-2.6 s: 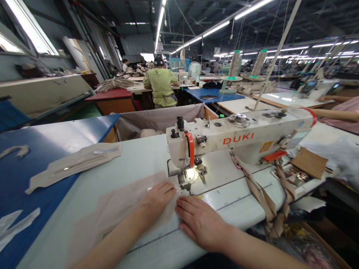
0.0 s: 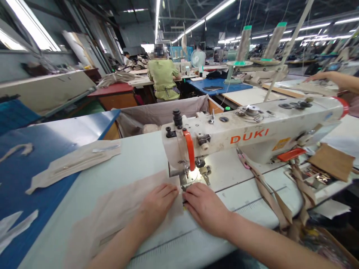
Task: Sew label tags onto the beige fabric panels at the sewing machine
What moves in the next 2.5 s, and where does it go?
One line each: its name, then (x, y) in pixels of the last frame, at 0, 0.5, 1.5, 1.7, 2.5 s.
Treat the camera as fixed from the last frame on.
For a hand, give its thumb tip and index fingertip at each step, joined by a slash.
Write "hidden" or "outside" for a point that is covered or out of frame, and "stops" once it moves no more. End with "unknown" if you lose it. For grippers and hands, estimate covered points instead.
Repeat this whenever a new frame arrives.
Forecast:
beige zippered fabric panel: (125, 217) (120, 223) (136, 209) (135, 205) (137, 202)
white label tag: hidden (165, 193) (171, 183) (171, 180) (171, 178)
left hand: (173, 195)/(181, 194) (172, 195)/(180, 194) (182, 190)/(188, 181) (183, 189)/(189, 180) (184, 188)/(189, 178)
right hand: (185, 207)/(182, 204) (183, 200)/(182, 196) (189, 185)/(189, 185) (189, 184)/(189, 184) (190, 184)/(192, 186)

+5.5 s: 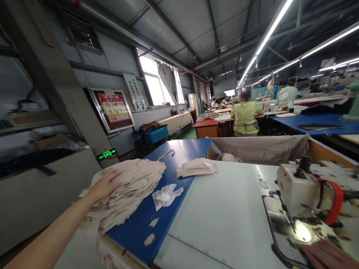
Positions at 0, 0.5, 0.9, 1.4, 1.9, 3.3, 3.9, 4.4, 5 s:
beige zippered fabric panel: hidden (106, 147) (154, 181) (229, 235) (230, 232) (240, 239) (238, 236) (230, 227) (232, 228)
white label tag: hidden hidden hidden hidden hidden (177, 188) (186, 188) (280, 241) (281, 237)

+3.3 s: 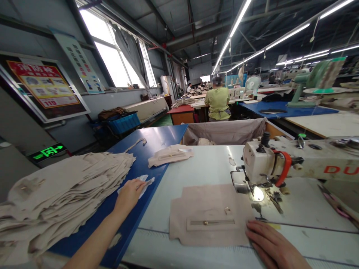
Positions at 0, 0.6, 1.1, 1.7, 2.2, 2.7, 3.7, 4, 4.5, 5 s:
beige zippered fabric panel: (210, 216) (209, 214) (201, 208) (203, 208) (205, 207) (205, 208) (203, 207) (203, 207) (204, 207) (207, 200)
white label tag: (147, 182) (155, 180) (242, 208) (243, 204) (236, 203) (236, 203) (236, 201) (235, 201) (232, 200) (234, 192)
left hand: (145, 183)/(146, 186) (159, 181)/(160, 182) (235, 209)/(240, 212) (240, 208)/(244, 212) (238, 208)/(245, 210) (238, 207)/(246, 209) (239, 205)/(246, 206) (239, 206)/(245, 207) (244, 214)/(249, 206) (247, 207)/(250, 197)
right hand: (253, 248)/(244, 234) (253, 244)/(242, 231) (254, 248)/(244, 230) (256, 249)/(245, 227) (255, 248)/(245, 227) (257, 244)/(247, 227) (255, 219)/(250, 214) (255, 219)/(249, 213) (254, 218)/(249, 213) (256, 204)/(252, 202)

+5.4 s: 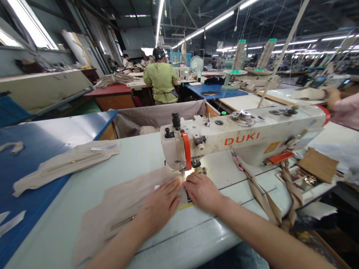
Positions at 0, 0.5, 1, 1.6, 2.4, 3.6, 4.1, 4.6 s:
beige zippered fabric panel: (130, 208) (131, 204) (133, 201) (132, 200) (125, 258) (62, 168) stops
white label tag: (165, 185) (167, 182) (166, 180) (165, 177) (168, 231) (95, 153) stops
left hand: (178, 196)/(183, 183) (179, 192)/(185, 180) (180, 191)/(186, 179) (180, 185)/(182, 175) outside/(137, 260) unknown

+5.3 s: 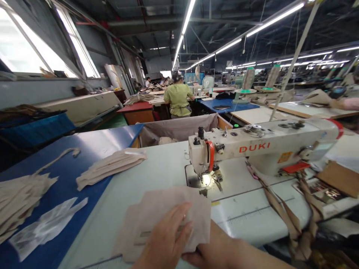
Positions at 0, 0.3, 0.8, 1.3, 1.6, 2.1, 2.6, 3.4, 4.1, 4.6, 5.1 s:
beige zippered fabric panel: (165, 223) (152, 221) (159, 217) (165, 221) (164, 220) (162, 220) (152, 220) (153, 218) (158, 206) (160, 208) (158, 214)
white label tag: hidden hidden hidden (74, 213) (74, 211) (60, 212) (184, 200) (185, 197) (179, 194) stops
left hand: (188, 225)/(193, 203) (180, 218)/(181, 198) (166, 220)/(170, 202) (60, 223)/(69, 218) (68, 218)/(75, 220) (51, 216)/(58, 218) (175, 204)/(180, 204) (190, 203)/(195, 205) (190, 202)/(195, 206) (189, 204)/(195, 204) (191, 201)/(196, 202)
right hand: (182, 259)/(174, 242) (202, 225)/(194, 221) (197, 241)/(188, 222) (201, 233)/(195, 219) (200, 232)/(195, 218) (199, 233)/(192, 219) (199, 241)/(190, 218) (202, 245)/(194, 219) (198, 251)/(193, 218) stops

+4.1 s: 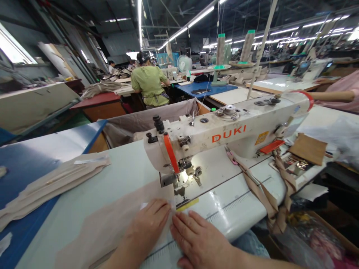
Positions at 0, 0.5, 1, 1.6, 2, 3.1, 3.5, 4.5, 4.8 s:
beige zippered fabric panel: (115, 233) (116, 236) (115, 243) (114, 243) (114, 242) (115, 239) (115, 239) (114, 245) (116, 236)
left hand: (163, 212)/(172, 211) (162, 214)/(171, 210) (164, 210)/(173, 207) (165, 210)/(174, 204) (165, 210)/(173, 204) (167, 213)/(175, 206) (169, 213)/(174, 204) (169, 213)/(174, 202) (172, 205)/(176, 196)
right hand: (175, 268)/(169, 229) outside/(170, 228) outside/(170, 229) outside/(169, 229) outside/(169, 229) outside/(170, 230) outside/(170, 233) (179, 206)/(177, 204) (180, 199)/(181, 199)

